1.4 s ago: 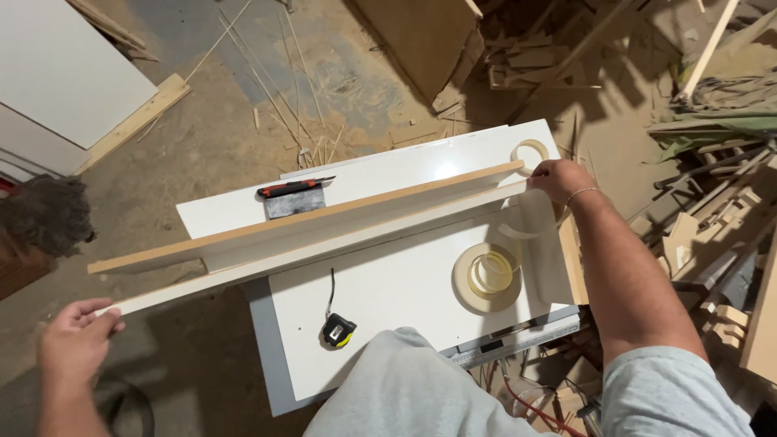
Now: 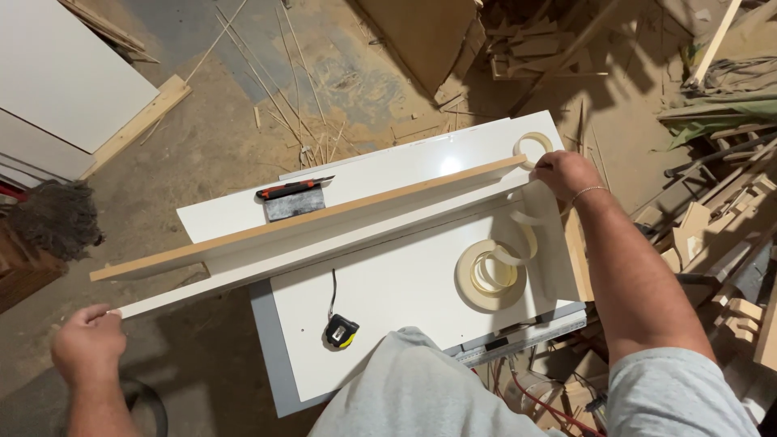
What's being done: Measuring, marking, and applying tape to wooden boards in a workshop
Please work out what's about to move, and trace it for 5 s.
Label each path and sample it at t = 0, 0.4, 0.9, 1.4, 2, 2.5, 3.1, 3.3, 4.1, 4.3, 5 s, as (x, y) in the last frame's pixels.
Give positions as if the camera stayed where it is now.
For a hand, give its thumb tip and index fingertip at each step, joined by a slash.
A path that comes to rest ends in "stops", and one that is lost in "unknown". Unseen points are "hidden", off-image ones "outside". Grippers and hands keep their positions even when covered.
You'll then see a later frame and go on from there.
long white edge banding strip: (328, 246) (319, 252) (325, 254) (319, 248) (314, 249) (315, 249) (314, 250) (313, 250) (310, 259) (319, 275) (303, 346)
left hand: (116, 316)/(112, 313) (96, 322)/(93, 315) (99, 325)/(98, 321) (93, 320)/(93, 320) (86, 330)/(87, 325) (89, 327)/(91, 323) (90, 323)/(92, 324) (91, 327)/(93, 325) (90, 338)/(85, 335) (82, 344)/(80, 339) (401, 358)/(400, 361)
right hand: (536, 175)/(537, 174) (528, 178)/(536, 176) (544, 192)/(547, 193) (536, 174)/(537, 174) (534, 173)/(532, 174) (540, 172)/(536, 168) (535, 173)/(541, 181) (540, 174)/(539, 180) (547, 181)/(551, 185) (541, 206)/(541, 217) (403, 348)/(404, 344)

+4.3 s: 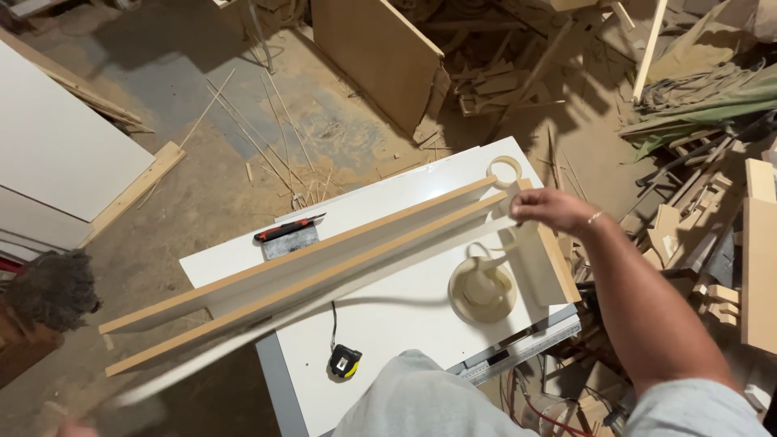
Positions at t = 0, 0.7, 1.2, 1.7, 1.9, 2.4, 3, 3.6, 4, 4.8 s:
long white edge banding strip: (318, 303) (308, 359) (296, 375) (274, 353) (255, 405) (295, 390) (275, 415) (278, 419) (287, 410) (274, 363)
left hand: (87, 404)/(85, 399) (399, 359)/(399, 363) (388, 379)/(381, 385) (359, 362)/(360, 367) (374, 368)/(383, 357) (374, 368)/(390, 363) (349, 402)/(355, 402) (357, 392)/(361, 389) (380, 381)/(377, 356) (316, 374)/(309, 363)
right hand: (511, 214)/(513, 223) (400, 350)/(401, 348) (390, 372)/(401, 371) (405, 362)/(409, 368) (395, 369)/(397, 369) (393, 376)/(402, 372) (508, 294)/(501, 289) (483, 291)/(487, 287) (423, 331)/(429, 325) (430, 351)/(428, 345)

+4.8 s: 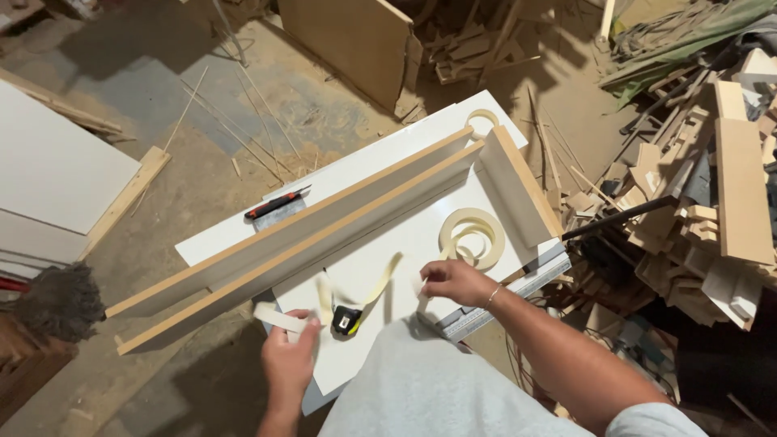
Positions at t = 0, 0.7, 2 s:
long white edge banding strip: (277, 318) (307, 312) (278, 354)
left hand: (318, 324)/(310, 316) (337, 324)/(344, 330) (412, 334)/(389, 357)
right hand: (424, 292)/(422, 288) (389, 310)/(387, 309) (382, 285)/(371, 298)

